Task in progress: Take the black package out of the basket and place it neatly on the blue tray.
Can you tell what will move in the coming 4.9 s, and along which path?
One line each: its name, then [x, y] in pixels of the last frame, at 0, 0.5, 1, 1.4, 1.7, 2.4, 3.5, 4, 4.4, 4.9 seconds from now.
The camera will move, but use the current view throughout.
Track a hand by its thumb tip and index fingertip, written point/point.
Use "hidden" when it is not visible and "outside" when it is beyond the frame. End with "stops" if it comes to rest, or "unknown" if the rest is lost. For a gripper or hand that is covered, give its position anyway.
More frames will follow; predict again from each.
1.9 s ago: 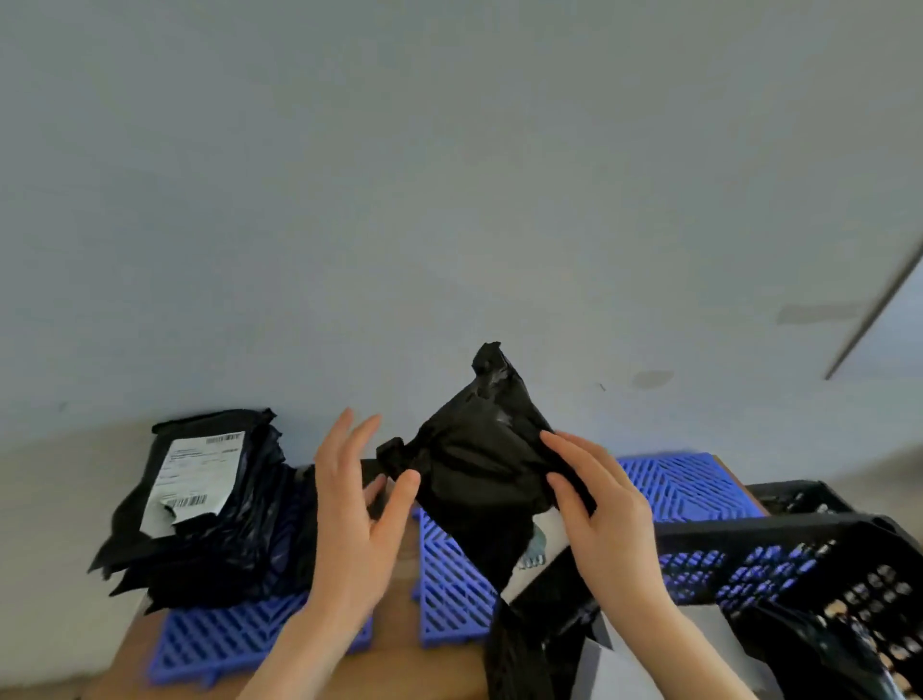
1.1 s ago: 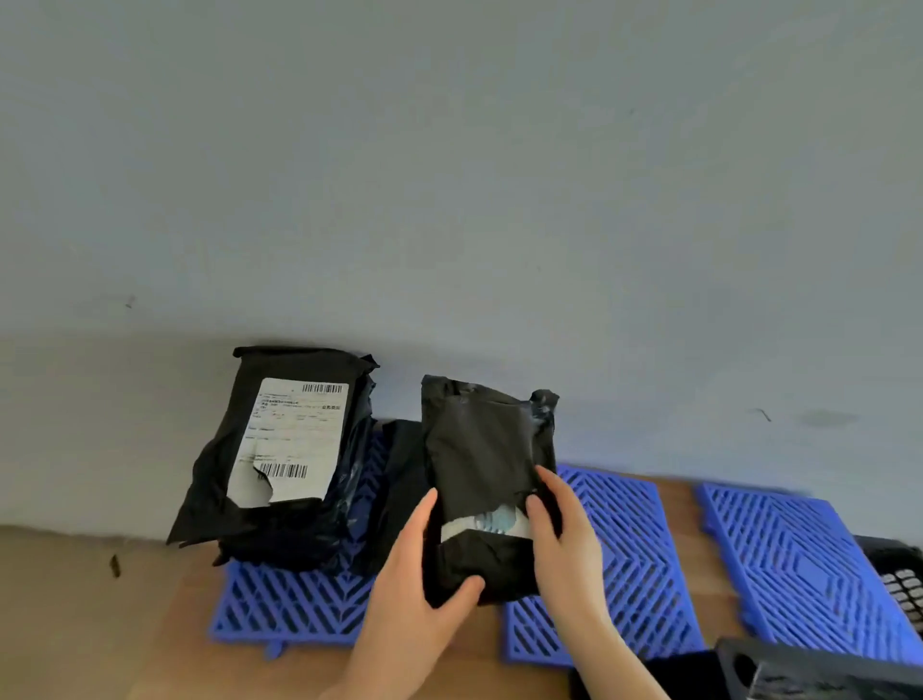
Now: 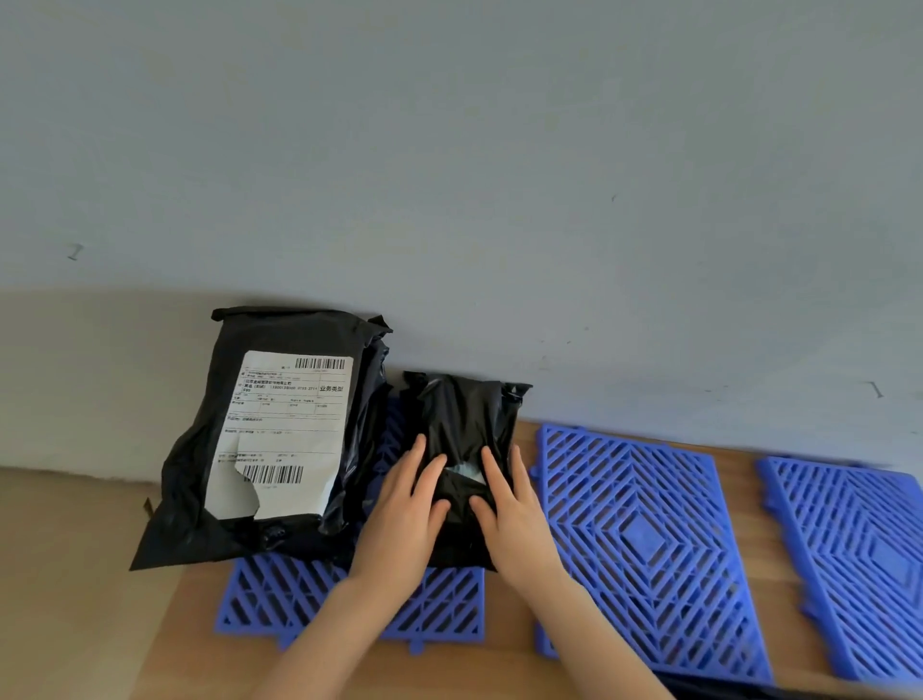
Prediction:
black package with torn label: [461, 465] [454, 443] [454, 443] [454, 443] [454, 443] [454, 443] [454, 443] hidden hidden hidden
black package with white shipping label: outside outside outside outside outside outside outside [520, 545] [457, 514] [465, 469]
left hand: [448, 495]/[442, 446] [543, 536]/[541, 494] outside outside outside outside outside [495, 589]/[508, 548] [441, 574]/[445, 514] [461, 498]/[455, 449]
right hand: [470, 492]/[484, 441] [589, 526]/[581, 482] outside outside outside outside outside [553, 550]/[625, 436] [477, 520]/[525, 444] [487, 457]/[519, 406]

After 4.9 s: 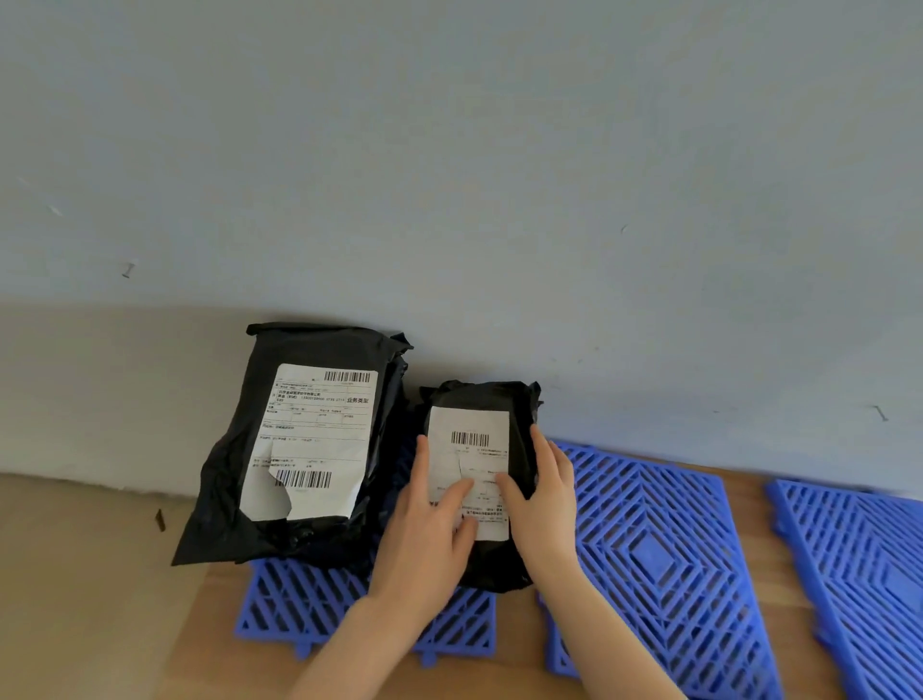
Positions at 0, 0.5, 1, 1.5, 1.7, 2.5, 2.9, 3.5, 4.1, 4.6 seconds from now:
black package with white shipping label: [479, 483] [474, 482] [477, 464] [454, 453] stops
left hand: [476, 510]/[471, 463] [456, 688]/[452, 581] [478, 597]/[464, 509] [698, 687]/[683, 615] outside outside outside outside unknown
right hand: [501, 471]/[533, 423] [483, 614]/[480, 539] [505, 547]/[500, 486] [790, 675]/[760, 606] outside outside outside outside outside outside

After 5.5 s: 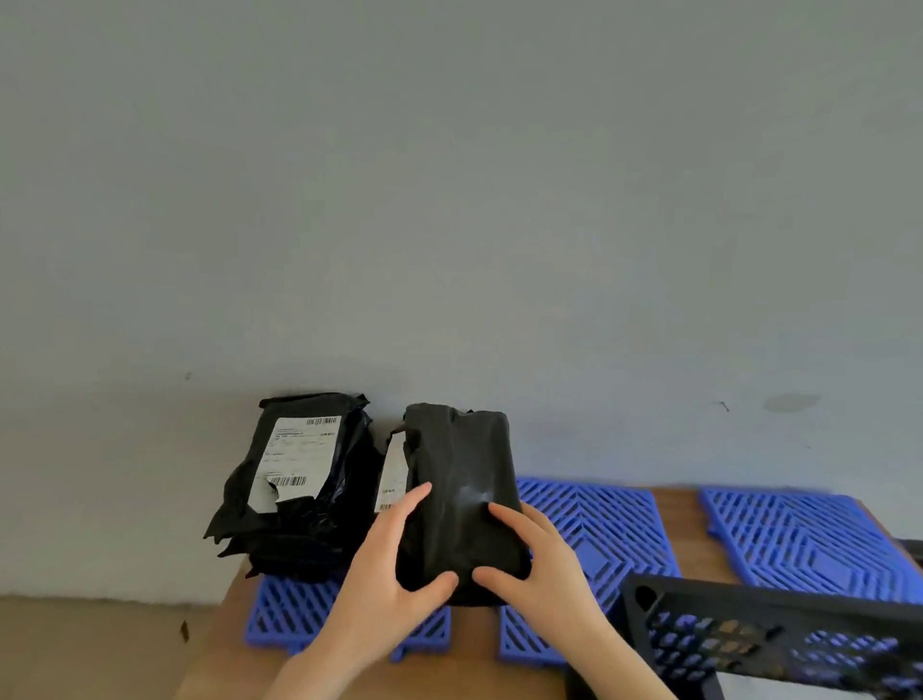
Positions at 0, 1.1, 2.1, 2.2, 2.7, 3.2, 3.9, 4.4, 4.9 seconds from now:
small plain black package: [461, 502] [419, 474] [422, 473] [422, 473] [422, 473] [422, 473] [422, 473] [422, 473] hidden
large wrinkled black package: hidden hidden hidden hidden outside outside outside [785, 643] [438, 488]
left hand: [459, 574]/[433, 484] [410, 513]/[406, 461] [455, 533]/[446, 481] [514, 565]/[503, 506] outside outside outside outside/[724, 659] [433, 560]/[419, 491]
right hand: [472, 563]/[488, 495] [420, 496]/[438, 456] [483, 532]/[487, 487] [558, 577]/[552, 524] outside outside outside [907, 675]/[877, 664] [502, 497]/[486, 481]

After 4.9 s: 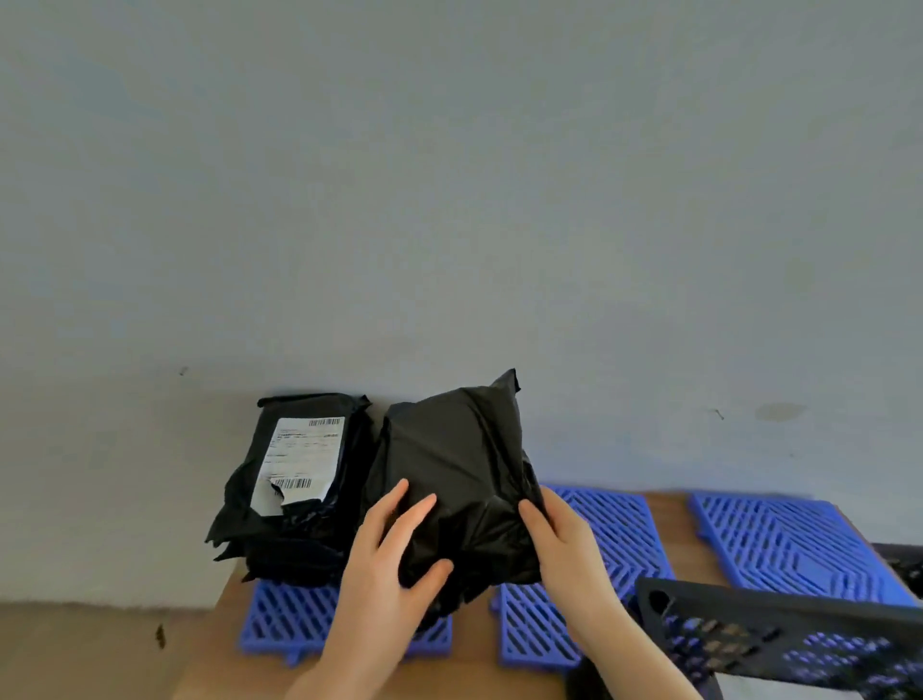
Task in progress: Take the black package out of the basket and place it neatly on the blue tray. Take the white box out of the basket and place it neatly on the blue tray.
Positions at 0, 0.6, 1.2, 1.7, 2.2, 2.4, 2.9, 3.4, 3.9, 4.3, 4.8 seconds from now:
large wrinkled black package: [454, 494] [419, 474] stops
white box with hang tab: outside outside outside outside outside outside outside outside outside [752, 519] [585, 445]
left hand: [451, 566]/[439, 496] [411, 498]/[409, 453] [414, 569]/[406, 509] [437, 533]/[429, 484] outside/[784, 666] outside outside outside outside/[887, 638] [749, 587]/[655, 460] [581, 480]/[567, 434]
right hand: [519, 503]/[502, 486] [456, 482]/[455, 496] [420, 531]/[424, 477] [458, 518]/[461, 468] outside/[845, 659] outside outside outside outside [765, 648]/[839, 507] [612, 490]/[629, 425]

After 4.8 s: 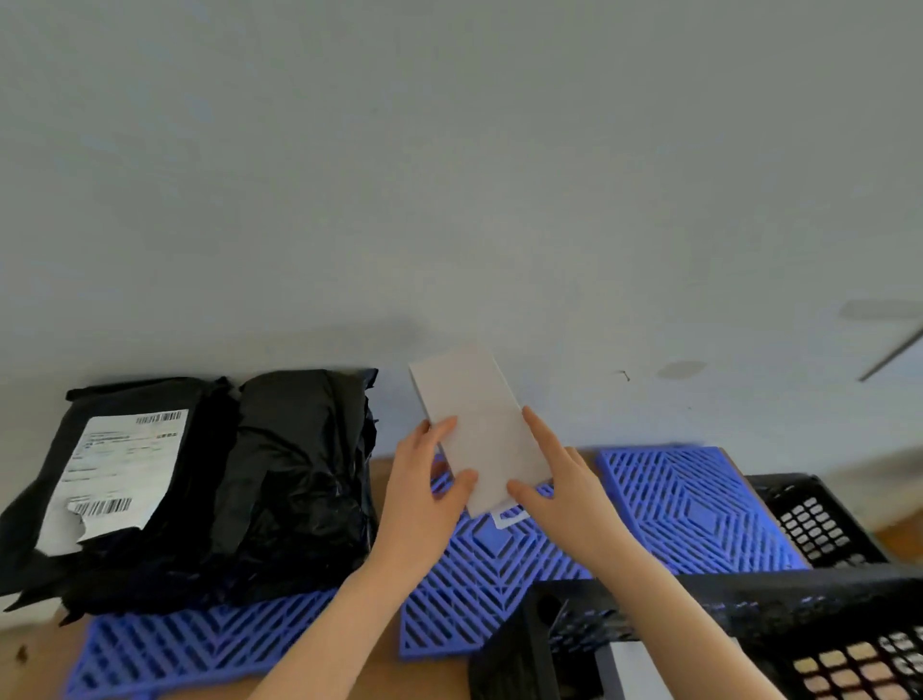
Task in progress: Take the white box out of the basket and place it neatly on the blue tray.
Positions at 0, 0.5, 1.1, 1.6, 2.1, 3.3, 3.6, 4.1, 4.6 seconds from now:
white box with hang tab: [479, 429] [460, 486] [452, 495] [474, 531] stops
white box with hang tab: [635, 673] [635, 673] [635, 673] [635, 673] [635, 673] [806, 691] [911, 648] [703, 483] [502, 459]
left hand: [472, 470]/[457, 417] [463, 545]/[450, 478] [439, 548]/[436, 486] [470, 513]/[478, 496] outside/[776, 634] outside/[788, 675] outside/[884, 618] [823, 684]/[734, 512] [525, 539]/[498, 455]
right hand: [507, 478]/[527, 403] [477, 521]/[472, 475] [467, 540]/[458, 494] [525, 479]/[510, 470] [796, 658]/[772, 645] outside outside [805, 573]/[814, 504] [531, 494]/[529, 450]

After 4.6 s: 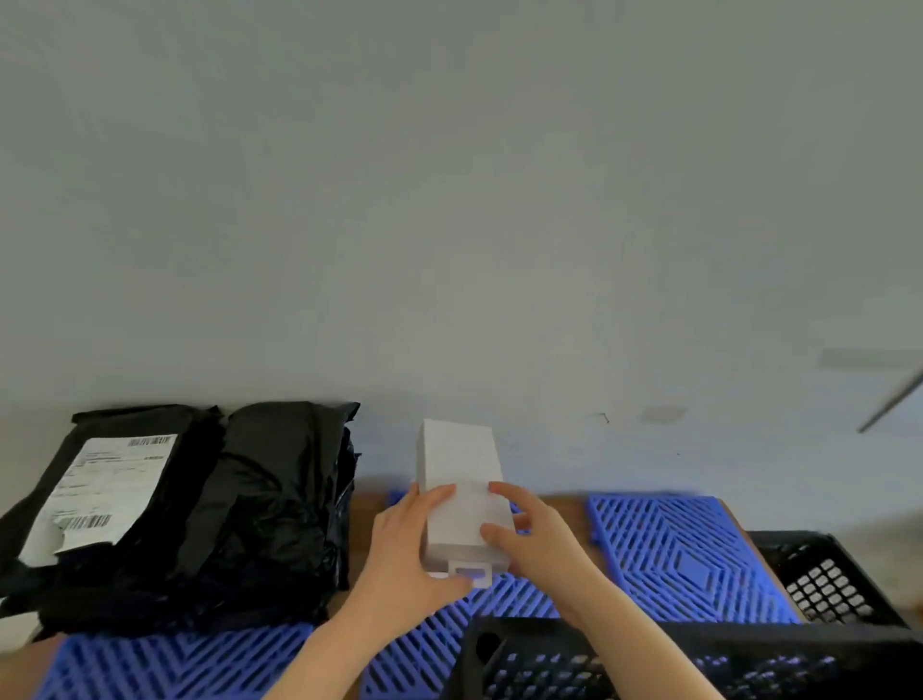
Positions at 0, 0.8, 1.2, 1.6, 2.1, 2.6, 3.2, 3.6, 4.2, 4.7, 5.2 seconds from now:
white box with hang tab: [464, 494] [434, 520] [426, 516] [426, 516] [426, 516] [426, 516] [426, 516] [426, 516] [426, 516] [426, 516] hidden
plain white box: outside outside outside outside outside outside outside outside outside [535, 491] [435, 503]
left hand: [474, 572]/[454, 488] [433, 568]/[426, 518] [437, 552]/[441, 510] [605, 572]/[615, 545] outside outside outside outside outside/[714, 600] [541, 587]/[498, 480] [423, 563]/[420, 500]
right hand: [483, 527]/[486, 484] [433, 576]/[438, 506] [466, 508]/[467, 484] [681, 611]/[662, 603] outside outside outside outside outside [563, 534]/[582, 505] [427, 524]/[464, 510]

